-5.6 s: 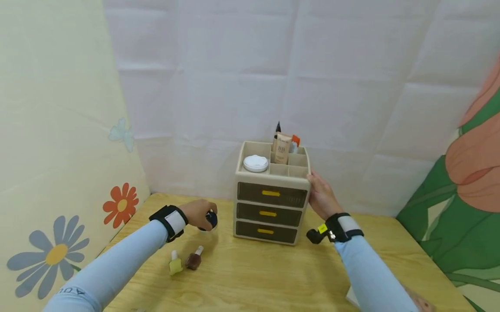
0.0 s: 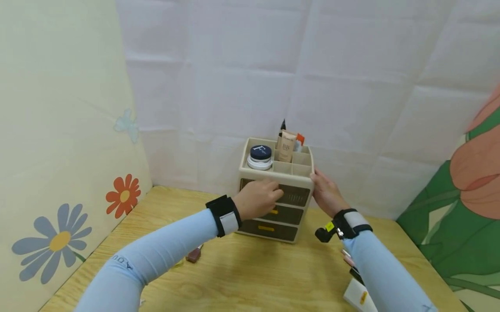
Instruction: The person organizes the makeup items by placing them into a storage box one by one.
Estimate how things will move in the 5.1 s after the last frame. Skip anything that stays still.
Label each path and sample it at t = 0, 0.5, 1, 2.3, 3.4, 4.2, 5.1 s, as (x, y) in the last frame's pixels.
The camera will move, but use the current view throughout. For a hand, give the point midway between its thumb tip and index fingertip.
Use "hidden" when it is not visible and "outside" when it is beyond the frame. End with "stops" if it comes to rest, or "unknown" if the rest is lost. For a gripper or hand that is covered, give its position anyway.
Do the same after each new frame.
translucent drawer with yellow handle: (281, 192) (284, 192) (287, 192) (278, 203) (276, 212) stops
left hand: (287, 199) (288, 192) (290, 190) (292, 215) (290, 228) (234, 214) (204, 257)

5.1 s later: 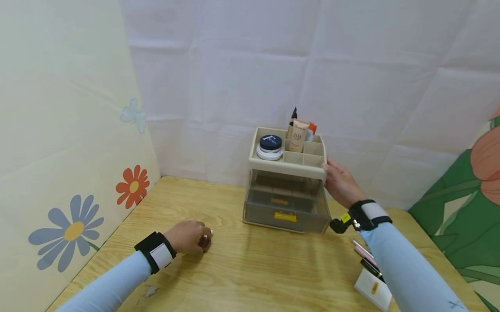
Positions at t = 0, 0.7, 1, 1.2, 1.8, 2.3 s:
dark red nail polish bottle: (205, 240) (208, 243) (212, 239) (214, 231) (227, 192) (268, 176)
left hand: (215, 248) (216, 249) (220, 243) (222, 237) (236, 203) (275, 187)

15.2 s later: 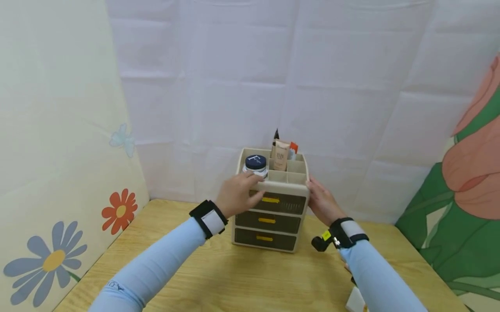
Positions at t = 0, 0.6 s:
left hand: (274, 187) (252, 169)

